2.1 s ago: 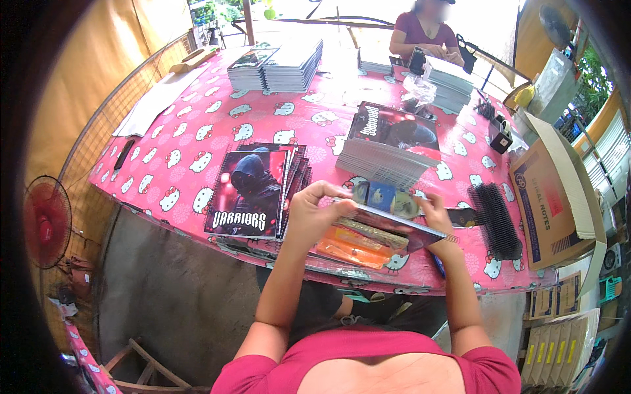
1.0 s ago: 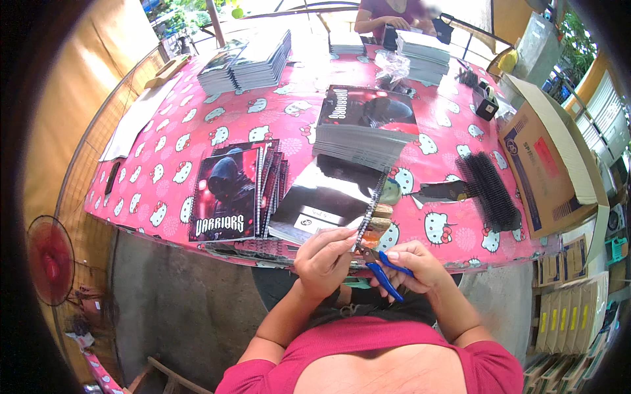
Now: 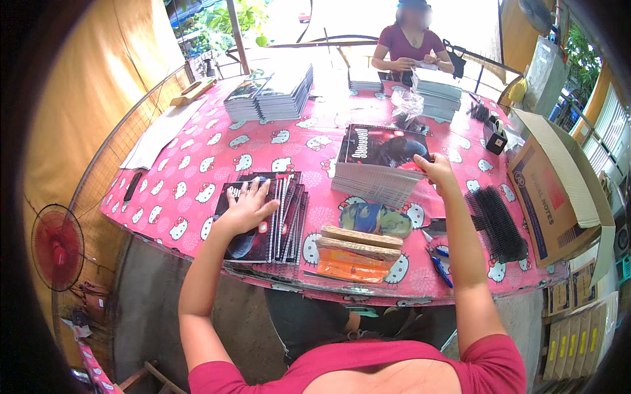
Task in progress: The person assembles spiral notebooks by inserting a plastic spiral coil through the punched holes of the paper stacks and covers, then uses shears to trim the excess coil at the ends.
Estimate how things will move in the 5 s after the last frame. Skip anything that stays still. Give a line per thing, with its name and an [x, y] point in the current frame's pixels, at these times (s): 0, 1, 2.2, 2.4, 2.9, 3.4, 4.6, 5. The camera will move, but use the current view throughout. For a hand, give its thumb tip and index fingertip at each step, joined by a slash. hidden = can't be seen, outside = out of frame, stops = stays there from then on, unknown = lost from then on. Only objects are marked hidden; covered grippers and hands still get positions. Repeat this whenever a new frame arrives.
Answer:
Warriors notebook: [385, 150] [388, 149] [363, 241] [379, 242] [365, 239] stops
Warriors notebook spiral coil, black: hidden hidden hidden hidden [456, 249] [451, 254] [432, 251] [419, 246]
blue and green slipper: [376, 220] [376, 220] [376, 220] [376, 220] [376, 220] [376, 220] [420, 199] [429, 223]
left hand: [280, 202]/[270, 178] outside/[516, 318] [347, 241]/[312, 206] [386, 242]/[367, 199] [407, 250]/[406, 236] [408, 248]/[408, 238] [400, 252]/[390, 239] [398, 251]/[386, 237]
right hand: [415, 155]/[420, 161] [420, 155]/[428, 159] [411, 262]/[420, 237] [469, 207]/[475, 204] [431, 252]/[431, 238] [428, 252]/[427, 242] [421, 226]/[419, 210] [423, 237]/[421, 221]

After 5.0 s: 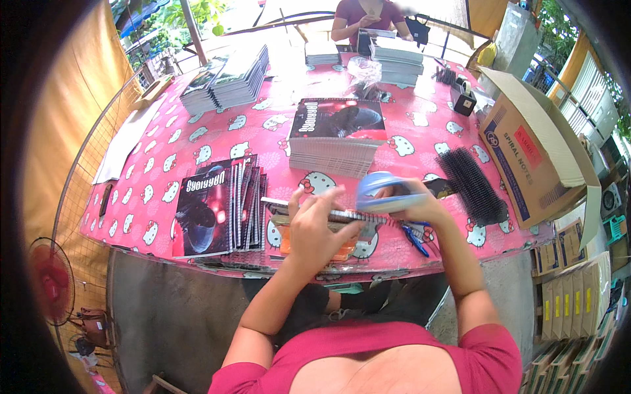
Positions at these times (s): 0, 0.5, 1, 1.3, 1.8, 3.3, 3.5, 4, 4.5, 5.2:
Warriors notebook: [321, 219] [328, 220] [329, 215] [331, 212] [318, 205] [193, 195] [199, 212] [201, 201] stops
Warriors notebook: [338, 120] [338, 120] [338, 120] [338, 120] [338, 120] [338, 120] [338, 120] [377, 119] [334, 210] [318, 218]
Warriors notebook spiral coil, black: [380, 219] [362, 221] [344, 208] [340, 206] [316, 197] [152, 189] [166, 216] hidden hidden hidden
blue and green slipper: [389, 192] [358, 187] [318, 178] [321, 171] [356, 194] stops
left hand: [357, 227]/[342, 213] [323, 219]/[306, 206] [301, 209]/[268, 179] [284, 207]/[270, 188] [292, 200]/[276, 194] [157, 232]/[159, 240] [171, 239]/[170, 244] [192, 217]/[174, 208] [291, 211]/[281, 194] [298, 224]/[248, 193]
right hand: [386, 208]/[381, 192] [364, 203]/[359, 183] [332, 191]/[325, 171] [326, 194]/[317, 174] [379, 213]/[385, 193] [407, 226]/[415, 212] [399, 171]/[404, 166] [405, 141]/[413, 131] [376, 219]/[375, 210] [419, 187]/[422, 178]

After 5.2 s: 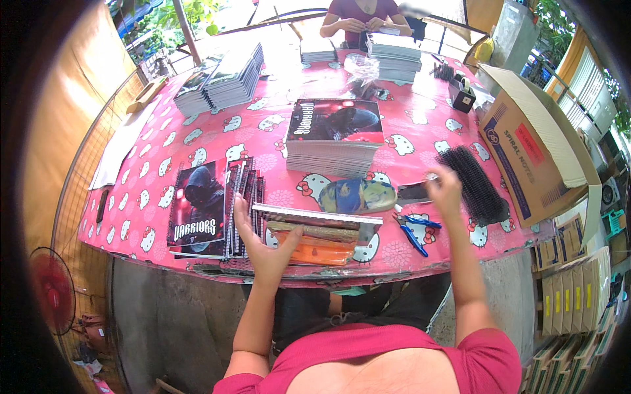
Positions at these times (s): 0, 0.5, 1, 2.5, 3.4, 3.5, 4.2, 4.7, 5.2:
Warriors notebook: [317, 222] [315, 219] [314, 222] [311, 225] [315, 221] [315, 221] [307, 218] [298, 217] [296, 220]
black spiral coil: hidden [436, 194] [418, 223] [384, 224] [344, 212] [343, 213] [323, 207] [344, 219] [347, 222]
blue-handled cutting pliers: [412, 229] [412, 229] [412, 229] [412, 229] [412, 229] [412, 229] [412, 229] [380, 263] [358, 280]
blue and green slipper: [357, 196] [357, 196] [357, 196] [415, 194] [354, 170] [347, 175] [349, 196] stops
left hand: [298, 228]/[245, 199] [366, 228]/[360, 197] [366, 226]/[362, 219] [356, 230]/[342, 204] [295, 214]/[266, 191] [291, 213]/[258, 188] [279, 200]/[264, 195] [335, 255]/[329, 247] [329, 251]/[329, 244]
right hand: [420, 187]/[422, 177] [425, 190]/[419, 175] [390, 227]/[387, 216] [388, 208]/[384, 190] [342, 191]/[333, 169] [337, 197]/[329, 178] [381, 221]/[389, 193] [378, 271]/[377, 246] [372, 269]/[351, 270]

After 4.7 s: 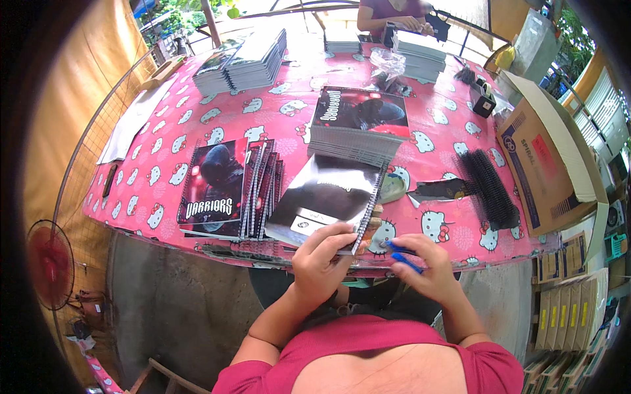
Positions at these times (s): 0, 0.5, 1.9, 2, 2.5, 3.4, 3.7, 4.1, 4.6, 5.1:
Warriors notebook: [325, 202] [325, 204] [219, 183] stops
Warriors notebook: [361, 111] [361, 111] [358, 176] [362, 175] [343, 207] stops
black spiral coil: hidden hidden hidden hidden hidden [454, 196] [445, 213] [440, 215] [436, 216] [418, 215]
blue-handled cutting pliers: [402, 256] [381, 271] [430, 228] stops
left hand: [357, 244]/[352, 236] [352, 240]/[354, 232] [311, 184]/[289, 149] [313, 186]/[295, 151] [312, 200]/[283, 167] [387, 216]/[388, 192] [392, 215]/[388, 209] [394, 212]/[390, 200] [391, 214]/[384, 201] [381, 217]/[374, 208]
right hand: [396, 265]/[397, 239] [393, 261]/[370, 261] [390, 206]/[400, 183] [390, 210]/[400, 187] [383, 232]/[387, 208] [438, 195]/[435, 183] [419, 217]/[422, 205] [417, 218]/[417, 206] [412, 217]/[412, 206] [397, 217]/[404, 205]

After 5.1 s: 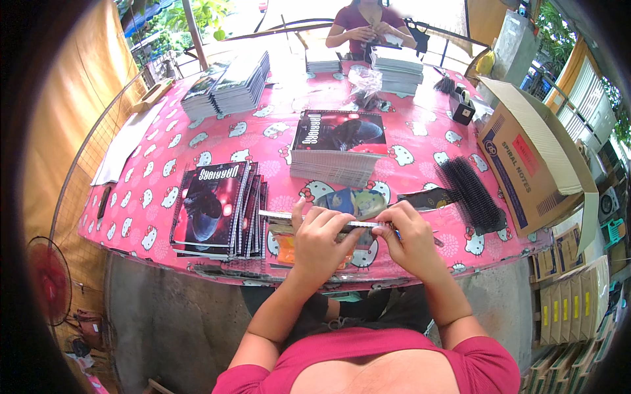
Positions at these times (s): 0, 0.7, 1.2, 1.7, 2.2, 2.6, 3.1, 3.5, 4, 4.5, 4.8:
Warriors notebook: [319, 225] [322, 226] [320, 226] [337, 224] [329, 222] [336, 220] [302, 213] [311, 219] [258, 185] [201, 207] [201, 207]
Warriors notebook: [340, 133] [340, 133] [340, 133] [340, 133] [340, 133] [340, 133] [340, 133] [340, 133] [340, 133] [340, 132] [378, 132]
black spiral coil: [394, 227] [387, 227] [369, 227] [354, 221] [337, 216] [338, 215] [344, 211] [353, 222] [228, 178] hidden hidden
blue-handled cutting pliers: [405, 238] [405, 238] [405, 238] [405, 238] [405, 238] [405, 238] [401, 242] [361, 273] [385, 236] [398, 243] [398, 243]
blue and green slipper: [349, 204] [348, 199] [362, 199] [338, 192] [307, 188] [334, 197] [343, 203] stops
left hand: [359, 230]/[352, 222] [362, 230]/[348, 220] [351, 231]/[334, 204] [314, 224]/[295, 211] [288, 217]/[269, 197] [283, 215]/[276, 200] [328, 266]/[329, 260] [343, 260]/[342, 252] [213, 218]/[205, 230] [178, 223]/[165, 226] [251, 205]/[222, 184]
right hand: [374, 229]/[380, 218] [372, 210]/[372, 193] [387, 209]/[379, 185] [366, 202]/[355, 181] [336, 202]/[320, 178] [357, 209]/[358, 192] [400, 248]/[403, 232] [371, 283]/[369, 258] [385, 248]/[388, 230] [380, 133]/[388, 139] [405, 149]/[415, 141]

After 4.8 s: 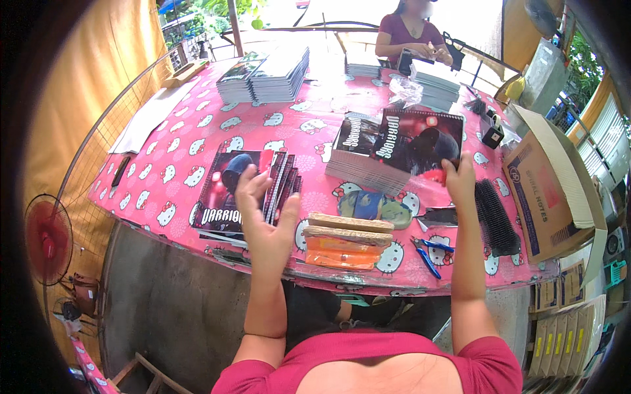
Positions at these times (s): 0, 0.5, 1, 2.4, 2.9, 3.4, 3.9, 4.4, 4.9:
Warriors notebook: [419, 144] [365, 219] [356, 225] [353, 227] [351, 227] [350, 228] [360, 233] [358, 228] [356, 226]
black spiral coil: hidden hidden [479, 210] [426, 237] [420, 238] [418, 240] [404, 231] [393, 226] [374, 220]
blue and green slipper: [375, 209] [375, 209] [375, 209] [375, 209] [368, 206] [450, 208] [428, 202] [410, 192] [384, 184]
left hand: [293, 196]/[265, 171] [325, 214]/[309, 185] [390, 236]/[392, 211] [391, 239]/[387, 228] [387, 239]/[380, 226] [380, 239]/[368, 229] [355, 232]/[339, 213] [341, 225]/[322, 207] [325, 216]/[303, 192]
right hand: [439, 163]/[449, 157] [391, 247]/[394, 226] [461, 202]/[469, 199] [401, 239]/[409, 226] [384, 225]/[392, 210] [420, 228]/[414, 208] [404, 219]/[397, 201] [388, 215]/[380, 192] [367, 212]/[358, 189]

